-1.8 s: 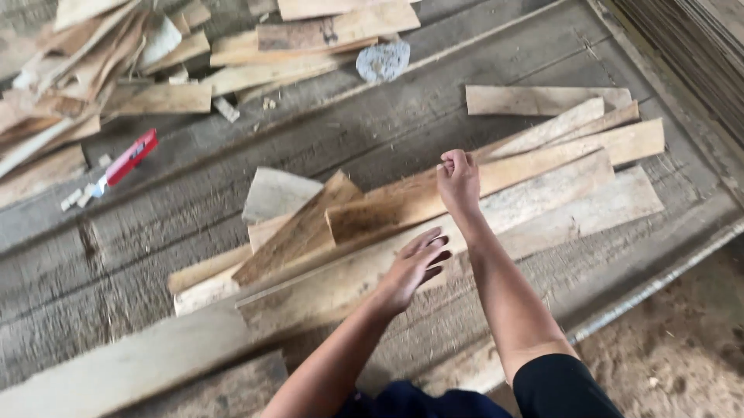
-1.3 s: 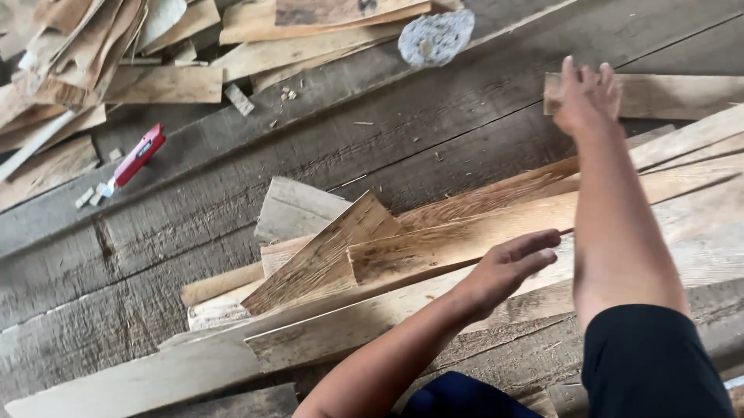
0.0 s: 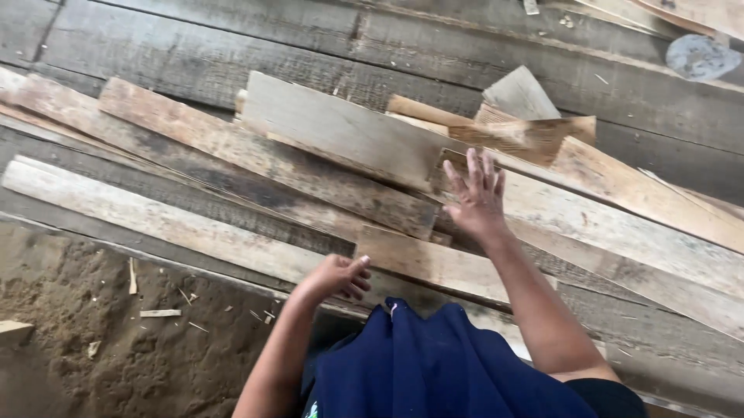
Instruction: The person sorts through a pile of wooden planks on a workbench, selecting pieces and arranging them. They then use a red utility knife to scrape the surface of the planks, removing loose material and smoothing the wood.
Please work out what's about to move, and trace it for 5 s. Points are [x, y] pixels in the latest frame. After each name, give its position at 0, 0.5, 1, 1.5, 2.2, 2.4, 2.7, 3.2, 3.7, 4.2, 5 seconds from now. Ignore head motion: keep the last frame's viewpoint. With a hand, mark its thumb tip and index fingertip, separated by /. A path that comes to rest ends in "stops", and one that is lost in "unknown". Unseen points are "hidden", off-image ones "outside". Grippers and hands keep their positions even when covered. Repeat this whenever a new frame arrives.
red utility knife: outside outside outside outside [428, 21] [423, 59] [394, 206] [406, 256] [425, 245] [386, 266] [412, 296]
short pale plank: [451, 268] [451, 268] [451, 268] [451, 268] [451, 268] [451, 268] [451, 268] [460, 279] [481, 265] [462, 226] [462, 226]
wide whitish veneer sheet: [349, 130] [349, 130] [392, 133] [393, 124] [384, 141] stops
long pale plank: [285, 260] [285, 260] [285, 260] [285, 260] [285, 260] [285, 260] [285, 260] [285, 260] [285, 260] [287, 270] [309, 278]
left hand: [368, 254]/[368, 271] [236, 109]/[229, 106] [284, 93]/[285, 111] [359, 88]/[358, 65] [399, 68]/[403, 46] [374, 91]/[374, 76] [300, 174]/[306, 164] [282, 218]/[285, 222] [292, 207]/[298, 211] [303, 257]/[303, 244] [313, 271]/[320, 261]
right hand: [448, 210]/[446, 164] [442, 204]/[435, 155] [475, 210]/[492, 155] [413, 91]/[411, 80] [417, 9]/[415, 10] [411, 56]/[412, 49] [373, 209]/[383, 199] [395, 262]/[398, 249] [419, 243]/[415, 228] [370, 277]/[377, 270] [403, 299]/[407, 274]

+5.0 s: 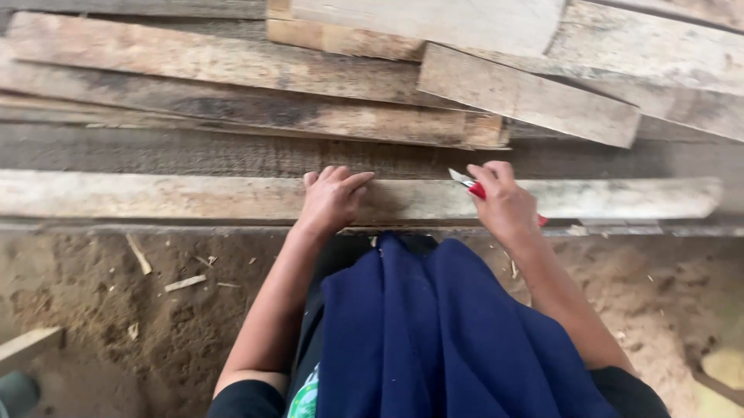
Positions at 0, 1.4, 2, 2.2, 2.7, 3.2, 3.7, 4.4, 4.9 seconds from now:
red utility knife: [482, 192] [502, 214] [503, 226] [514, 220] [509, 205] [553, 181] [536, 178] [525, 190] [572, 194]
long pale plank: [372, 199] [388, 192] [397, 199] [417, 194] [417, 198] [443, 199] [535, 207] [557, 206] [608, 203]
left hand: [365, 192]/[369, 179] [358, 208]/[378, 188] [364, 223]/[383, 180] [399, 223]/[419, 176] [391, 223]/[399, 179] [400, 206]/[408, 175] [445, 199]/[467, 181] [259, 199]/[231, 184] [303, 200]/[278, 184]
right hand: [472, 197]/[472, 169] [465, 214]/[475, 203] [464, 228]/[472, 208] [481, 216]/[480, 198] [471, 218]/[471, 179] [530, 192]/[528, 187] [506, 185]/[504, 174] [500, 205]/[508, 190] [548, 211]/[552, 192]

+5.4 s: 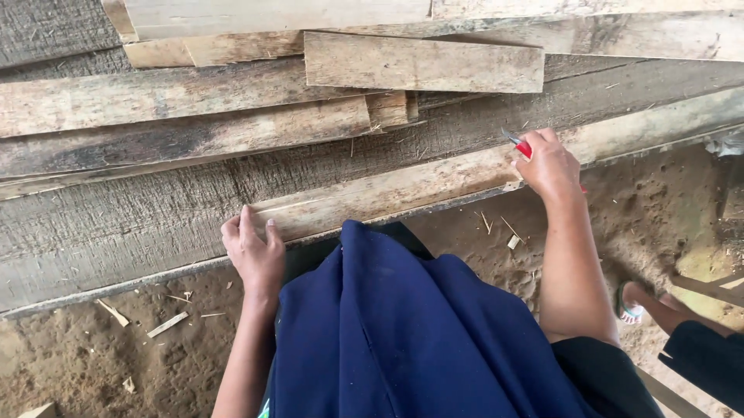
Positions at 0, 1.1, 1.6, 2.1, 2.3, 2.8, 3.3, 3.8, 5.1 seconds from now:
red utility knife: [527, 150] [528, 151] [531, 144] [287, 191] [172, 200] [36, 119] outside [61, 134] [167, 94]
long pale plank: [558, 149] [564, 150] [501, 168] [408, 189] stops
orange-brown plank with grey end: [151, 98] [151, 98] [151, 98] [151, 98] [151, 98] [116, 93] outside outside outside
brown plank with dark stain: [157, 144] [157, 144] [157, 144] [157, 144] [157, 144] [157, 144] [157, 144] [76, 128] outside
left hand: [270, 223]/[247, 206] [280, 227]/[248, 205] [284, 232]/[258, 208] [241, 240]/[222, 217] [137, 259]/[114, 244] outside [8, 273]/[1, 260] [50, 263]/[42, 253] outside
right hand: [520, 165]/[521, 146] [521, 168]/[521, 141] [519, 164]/[531, 152] [278, 202]/[291, 193] [168, 214]/[172, 199] [40, 167]/[38, 95] outside [68, 183]/[62, 117] [168, 108]/[166, 97]

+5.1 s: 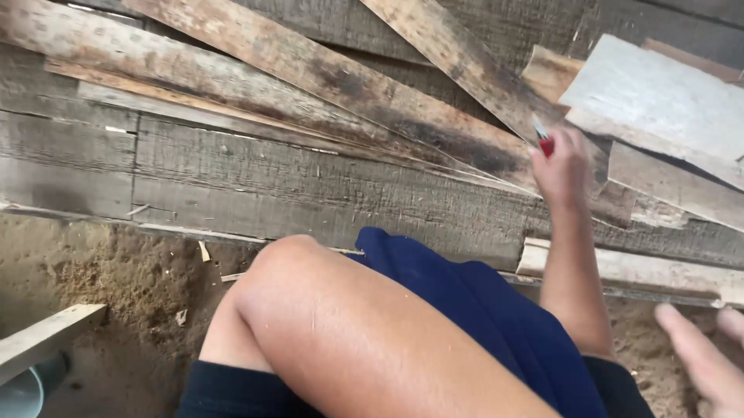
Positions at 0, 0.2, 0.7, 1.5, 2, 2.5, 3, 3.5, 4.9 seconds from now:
red utility knife: [546, 145] [521, 121] [497, 143] [510, 144] [488, 162] [493, 156] [495, 151] [502, 151] [405, 198]
brown plank with dark stain: [389, 107] [389, 107] [383, 95] [413, 87] [387, 90] [396, 92] [400, 98] [395, 92] [420, 89]
long speckled plank: [209, 79] [209, 79] [209, 79] [257, 81] [244, 75] [245, 72] [251, 82] [250, 78] [275, 85]
greyish-white plank: [221, 121] [221, 121] [221, 121] [406, 155] [401, 154] stops
long light orange plank: [209, 104] [209, 104] [209, 104] [305, 116] hidden hidden hidden [343, 121] [352, 229]
left hand: [528, 278]/[531, 258] [542, 301]/[542, 290] [398, 179]/[397, 176] [392, 131]/[377, 138] [386, 126]/[378, 125] [372, 162]/[364, 145] [331, 120]/[329, 122] [333, 125]/[318, 108] [297, 226]/[296, 222]
right hand: [535, 153]/[545, 147] [504, 138]/[524, 107] [467, 175]/[483, 117] [508, 148]/[510, 135] [488, 164]/[491, 157] [488, 161]/[494, 151] [480, 168]/[492, 161] [481, 173]/[493, 162] [393, 219]/[389, 167]

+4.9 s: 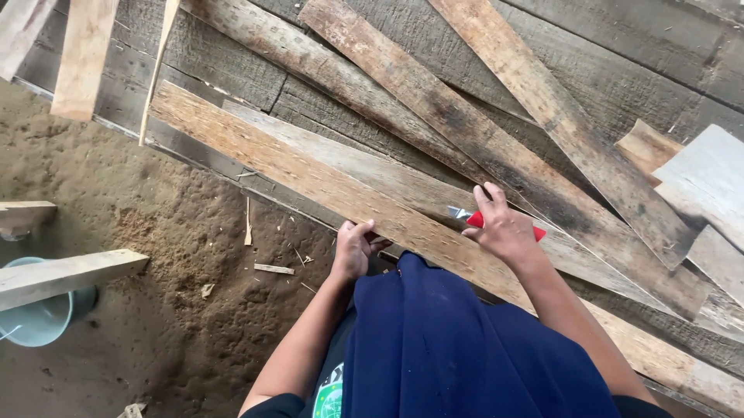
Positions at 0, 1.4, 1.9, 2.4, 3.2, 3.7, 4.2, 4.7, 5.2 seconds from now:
red utility knife: [484, 221] [444, 210] [409, 211] [352, 160] [143, 19] outside outside outside outside
long light orange plank: [424, 236] [431, 221] [403, 206] [375, 197] [141, 58] stops
bundle of thin wood strips: [87, 52] [87, 52] [87, 52] [87, 52] outside outside outside outside outside
left hand: [371, 222]/[368, 219] [364, 192]/[370, 196] [322, 183]/[327, 202] [184, 78]/[151, 42] outside outside outside outside outside
right hand: [466, 237]/[477, 189] [425, 223]/[438, 198] [396, 227]/[409, 187] [346, 166]/[347, 150] [119, 30]/[134, 22] outside outside outside outside

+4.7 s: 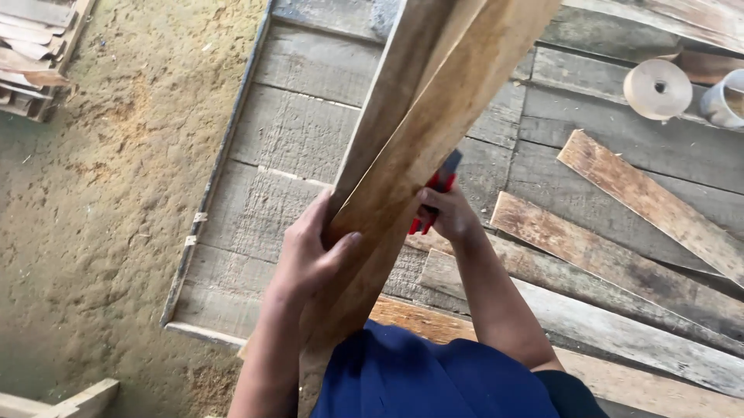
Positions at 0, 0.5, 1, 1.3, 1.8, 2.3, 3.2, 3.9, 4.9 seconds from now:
red utility knife: [432, 197] [503, 67] [513, 286] [521, 331] [578, 366] [596, 372] [694, 413] [625, 378] [551, 380]
long light orange plank: [558, 362] [558, 362] [558, 362] [606, 399] outside outside outside outside outside
bundle of thin wood strips: [401, 151] [375, 43] hidden hidden hidden hidden hidden hidden hidden
left hand: [357, 238]/[330, 186] [496, 113]/[500, 64] [433, 353]/[434, 345] [447, 356]/[457, 326] [456, 360]/[457, 338] [482, 373]/[506, 345] [545, 344]/[537, 342] [470, 330]/[451, 312] [422, 353]/[419, 344]
right hand: [415, 193]/[419, 196] [483, 56]/[488, 53] [500, 296]/[504, 299] [519, 349]/[521, 331] [569, 382]/[569, 369] [587, 383]/[594, 384] [660, 385]/[666, 382] [614, 394]/[604, 361] [550, 389]/[535, 370]

